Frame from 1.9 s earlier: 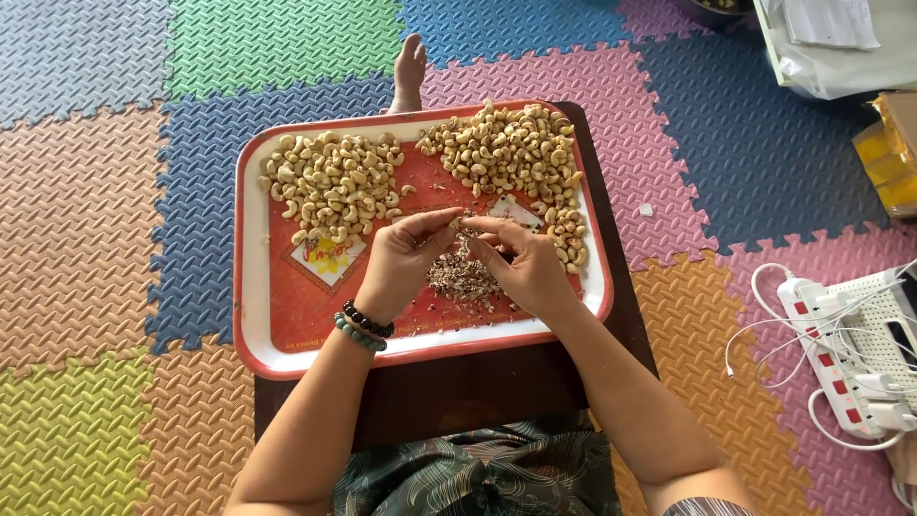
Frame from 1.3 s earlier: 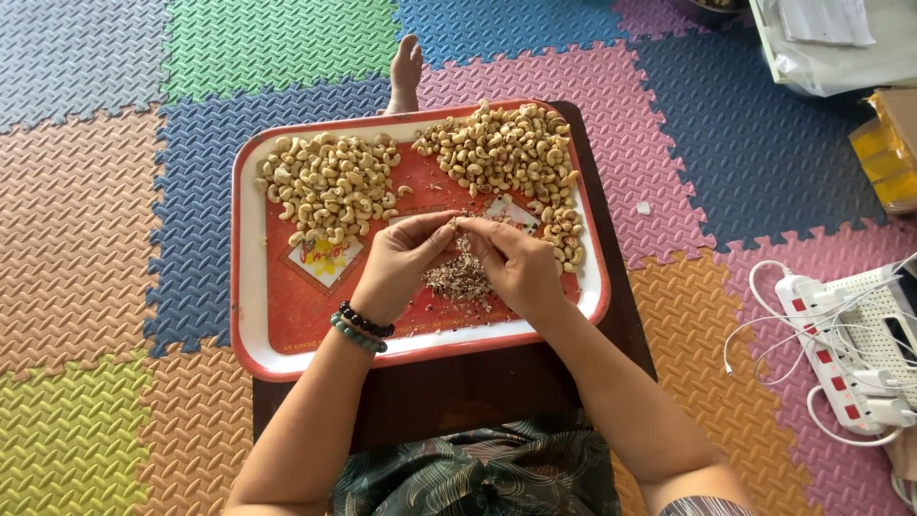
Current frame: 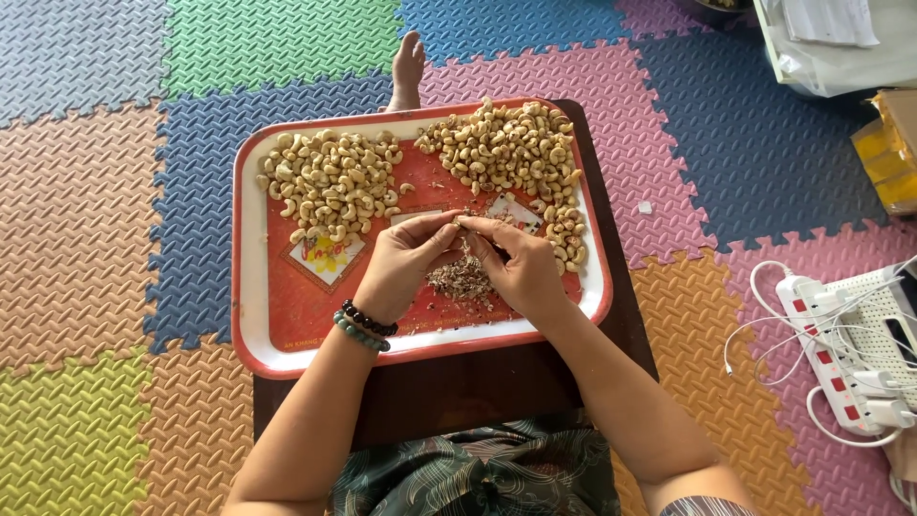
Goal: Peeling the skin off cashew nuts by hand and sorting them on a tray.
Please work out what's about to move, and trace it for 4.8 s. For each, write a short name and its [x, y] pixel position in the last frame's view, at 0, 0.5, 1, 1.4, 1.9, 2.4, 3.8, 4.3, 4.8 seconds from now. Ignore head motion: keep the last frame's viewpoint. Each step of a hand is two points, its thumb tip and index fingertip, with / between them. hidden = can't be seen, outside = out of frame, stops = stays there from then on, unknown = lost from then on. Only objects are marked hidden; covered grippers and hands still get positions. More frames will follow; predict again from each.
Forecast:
small dark peeling knife: [499, 248] [499, 245] [503, 243] [535, 229] [655, 300] [540, 253] [501, 244] stops
cashew nut: hidden hidden hidden hidden [549, 255] [514, 253] [461, 220] stops
left hand: [450, 227]/[454, 214] [449, 223]/[456, 211] [450, 226]/[455, 215] [461, 236]/[458, 210] [403, 200]/[395, 168] [469, 244]/[474, 230] [457, 231]/[454, 212] [460, 231]/[458, 213] [463, 227]/[462, 210]
right hand: [466, 235]/[458, 220] [468, 234]/[461, 210] [475, 232]/[466, 220] [507, 220]/[495, 196] [551, 272]/[541, 229] [518, 263]/[514, 214] [470, 237]/[464, 213] stops

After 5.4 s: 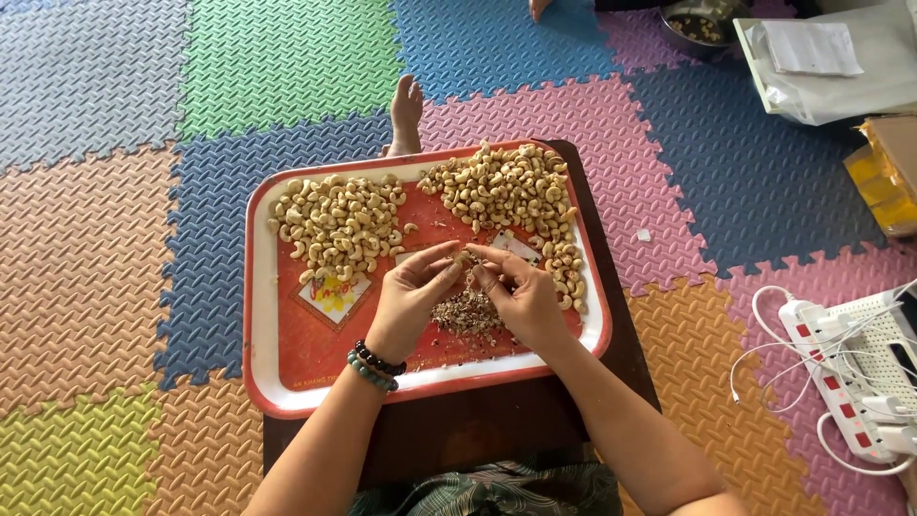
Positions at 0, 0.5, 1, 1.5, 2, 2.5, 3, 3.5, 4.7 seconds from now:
left hand: [456, 266]/[454, 242] [458, 269]/[460, 247] [458, 265]/[463, 249] [458, 263]/[464, 258] [453, 256]/[459, 251] [453, 255]/[455, 250] [450, 253]/[452, 250] [453, 255]/[455, 251] [448, 256]/[451, 244]

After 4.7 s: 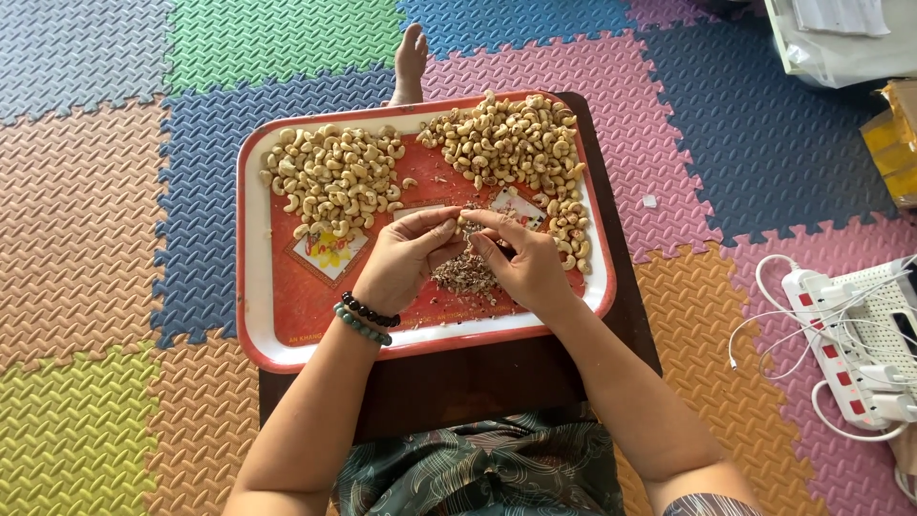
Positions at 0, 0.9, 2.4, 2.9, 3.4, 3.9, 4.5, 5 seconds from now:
small dark peeling knife: [502, 245] [510, 244] [504, 246] [587, 257] [666, 268] [512, 235] [511, 247] [508, 247]
cashew nut: hidden hidden hidden hidden [549, 234] [476, 226] [465, 222] [465, 223]
left hand: [450, 224]/[454, 212] [454, 228]/[459, 212] [458, 230]/[457, 206] [458, 233]/[461, 215] [380, 190]/[354, 148] [472, 238]/[475, 216] [453, 226]/[459, 209] [458, 234]/[460, 211]
right hand: [471, 239]/[465, 214] [482, 235]/[472, 206] [474, 240]/[464, 210] [478, 235]/[461, 215] [549, 255]/[535, 196] [481, 234]/[490, 183] [476, 238]/[470, 209] [474, 237]/[472, 211]

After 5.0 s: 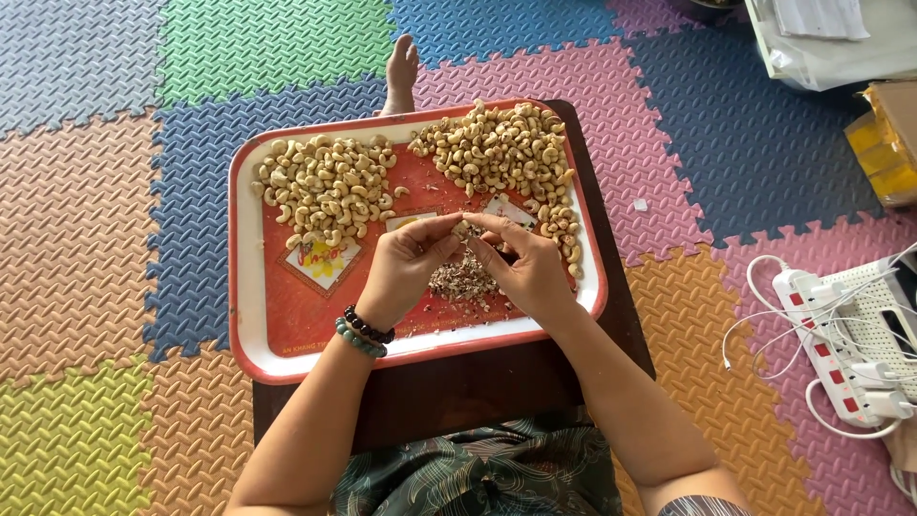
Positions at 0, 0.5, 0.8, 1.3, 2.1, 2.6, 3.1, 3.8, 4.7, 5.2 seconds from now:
right hand: [469, 242]/[466, 215] [469, 244]/[468, 219] [467, 247]/[466, 221] [469, 245]/[467, 222] [469, 241]/[462, 224] [466, 242]/[460, 229] [466, 244]/[460, 225] [468, 246]/[462, 235] stops

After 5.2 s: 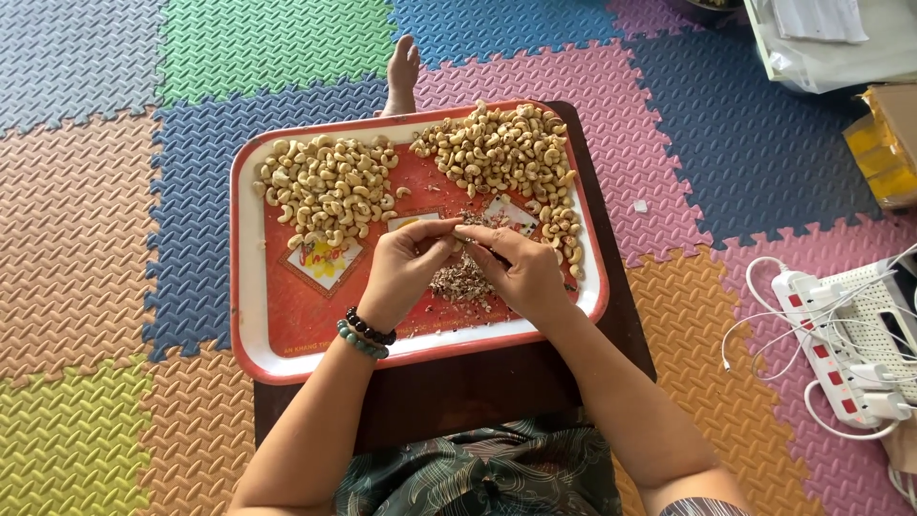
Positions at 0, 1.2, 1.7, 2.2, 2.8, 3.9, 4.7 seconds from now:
small dark peeling knife: [500, 257] [502, 261] [571, 287] [574, 286] [575, 283] stops
cashew nut: [457, 239] [459, 239] [460, 236] [459, 238] [449, 224] stops
left hand: [448, 240]/[453, 223] [448, 241]/[455, 226] [458, 247]/[456, 223] [453, 246]/[459, 223] [429, 217]/[448, 220] [440, 227]/[448, 218] [443, 227]/[446, 215]

